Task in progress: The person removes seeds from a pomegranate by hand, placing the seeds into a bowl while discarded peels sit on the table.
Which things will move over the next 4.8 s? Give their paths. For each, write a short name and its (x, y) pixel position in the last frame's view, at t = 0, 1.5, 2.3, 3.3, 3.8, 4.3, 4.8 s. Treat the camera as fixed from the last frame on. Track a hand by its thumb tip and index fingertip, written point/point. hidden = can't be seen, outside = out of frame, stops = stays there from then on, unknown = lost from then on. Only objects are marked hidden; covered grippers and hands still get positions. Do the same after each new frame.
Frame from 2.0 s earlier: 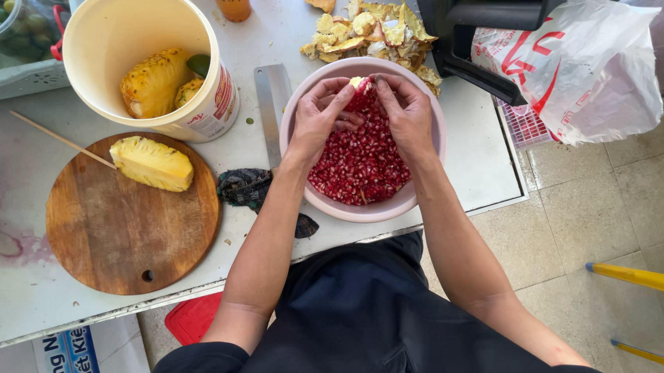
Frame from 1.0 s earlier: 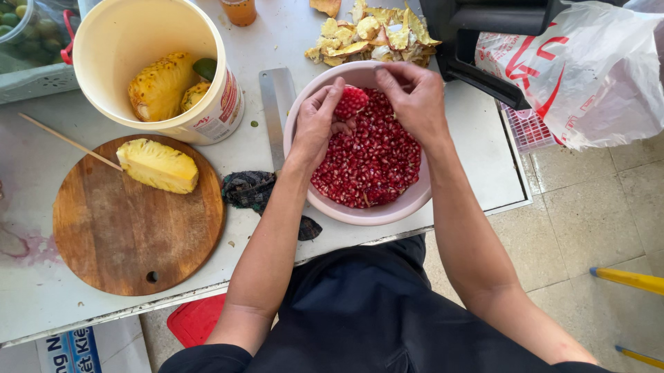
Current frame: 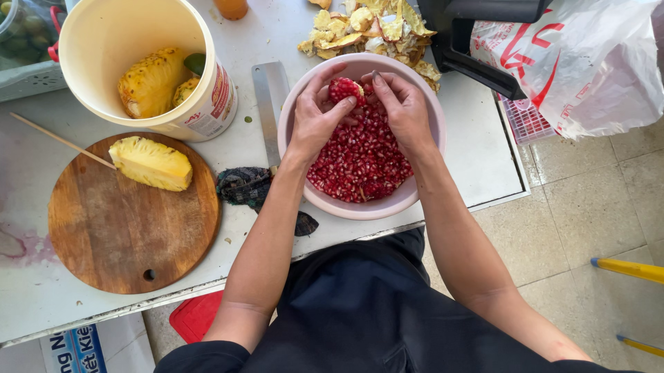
left hand: (354, 99)/(345, 64) (362, 114)/(355, 62) (359, 108)/(348, 73) (355, 102)/(349, 68) (359, 105)/(350, 69) (353, 99)/(346, 67) (346, 93)/(335, 66)
right hand: (377, 81)/(365, 82) (372, 81)/(367, 86) (376, 83)/(372, 75) (358, 96)/(360, 89) (366, 86)/(364, 92) (365, 89)/(362, 92) (373, 89)/(366, 85)

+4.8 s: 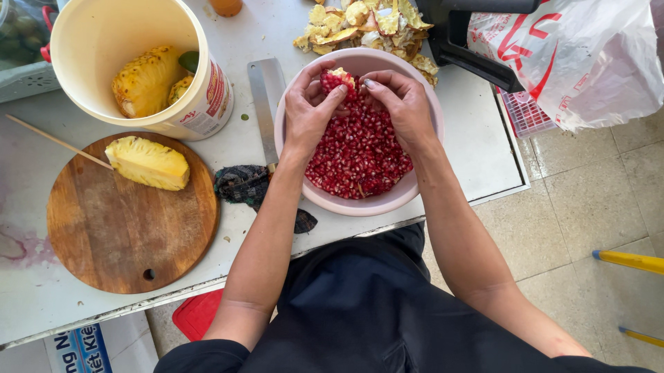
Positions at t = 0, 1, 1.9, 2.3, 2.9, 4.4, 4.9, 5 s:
pomegranate chunk: (338, 83) (339, 97) (338, 95) (341, 104) (335, 88) (353, 81) stops
left hand: (344, 88)/(333, 61) (338, 88)/(345, 78) (359, 95)/(356, 84) (360, 94)/(358, 87) (335, 82)/(332, 57) (353, 93)/(349, 77) (350, 95)/(349, 74) (348, 93)/(346, 73)
right hand: (372, 84)/(364, 80) (369, 84)/(358, 74) (368, 85)/(365, 84) (369, 82)/(363, 86) (362, 78)/(360, 71) (367, 74)/(359, 73) (358, 77)/(355, 71) (369, 73)/(358, 69)

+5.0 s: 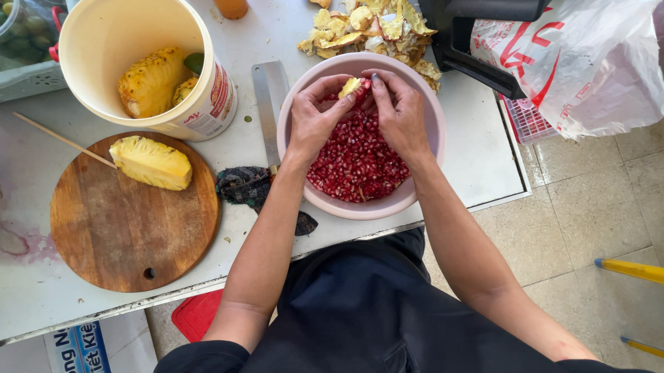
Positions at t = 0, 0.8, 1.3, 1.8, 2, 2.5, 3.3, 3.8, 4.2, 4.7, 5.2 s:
right hand: (374, 79)/(363, 75) (378, 78)/(364, 76) (370, 82)/(365, 78) (365, 86)/(361, 76) (363, 88)/(361, 81) (367, 84)/(362, 79) (365, 88)/(362, 82) (367, 87)/(364, 83) (369, 83)/(364, 80) (361, 88)/(362, 79) (369, 82)/(362, 79)

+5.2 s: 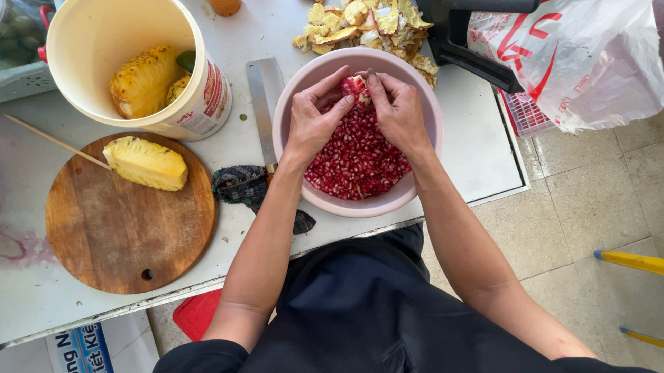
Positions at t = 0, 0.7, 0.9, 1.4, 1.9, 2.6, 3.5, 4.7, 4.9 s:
pomegranate chunk: (355, 89) (357, 86) (351, 87) (347, 95) (348, 89) (349, 96) (350, 96) (344, 83) (341, 78)
left hand: (353, 100)/(346, 67) (354, 98)/(348, 62) (347, 90)/(340, 52) (341, 83)/(346, 73) (348, 97)/(347, 73) (352, 97)/(345, 81) (352, 99)/(348, 78) (336, 84)/(335, 67) (327, 80)/(328, 68)
right hand: (367, 76)/(359, 74) (371, 76)/(358, 71) (368, 81)/(362, 66) (355, 92)/(355, 72) (365, 81)/(356, 87) (358, 89)/(356, 82) (361, 85)/(357, 82) (363, 85)/(358, 81) (365, 84)/(360, 75)

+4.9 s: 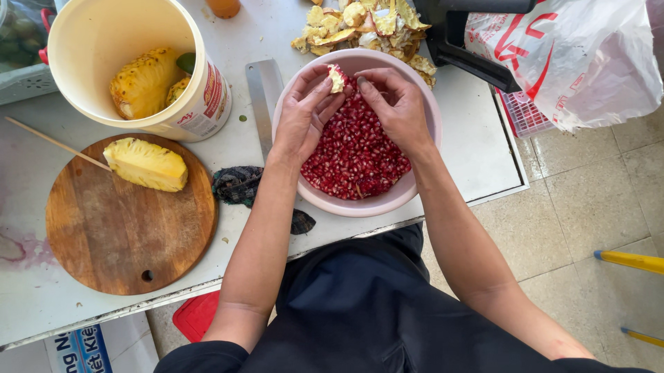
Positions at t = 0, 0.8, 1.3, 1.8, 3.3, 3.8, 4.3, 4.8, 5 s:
pomegranate chunk: (338, 80) (354, 91) (356, 91) (357, 95) (356, 101) (356, 99) (355, 95) (349, 90) (346, 92)
left hand: (325, 82)/(325, 70) (346, 95)/(351, 80) (344, 95)/(350, 80) (348, 97)/(355, 84) (352, 105)/(354, 93) (347, 102)/(350, 90) (346, 100)/(348, 89) stops
right hand: (362, 86)/(357, 76) (370, 84)/(364, 86) (372, 79)/(364, 88) (370, 82)/(362, 86) (363, 85)/(357, 89) (364, 87)/(359, 86) (366, 82)/(357, 84) (351, 95)/(357, 78) (351, 91)/(349, 74)

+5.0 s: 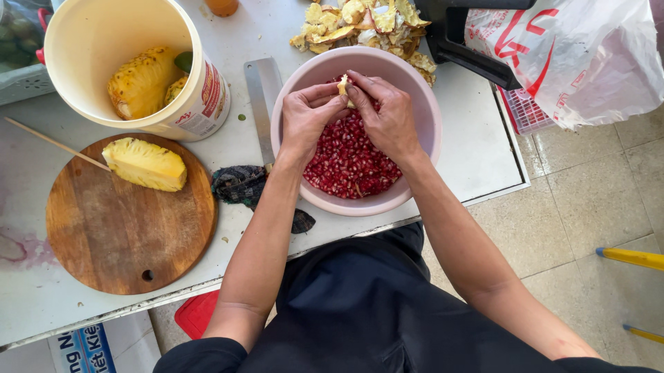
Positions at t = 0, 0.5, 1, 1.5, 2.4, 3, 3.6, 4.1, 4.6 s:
left hand: (344, 96)/(343, 83) (343, 99)/(340, 87) (339, 93)/(332, 73) (337, 89)/(336, 76) (340, 87)/(333, 69) (341, 92)/(336, 78) (344, 90)/(339, 76) (347, 90)/(344, 71) (347, 95)/(348, 77)
right hand: (350, 88)/(348, 70) (349, 90)/(346, 74) (363, 80)/(357, 61) (347, 91)/(347, 74) (359, 90)/(354, 62) (352, 89)/(352, 81) (367, 80)/(359, 77) (366, 80)/(356, 74) (363, 82)/(356, 84)

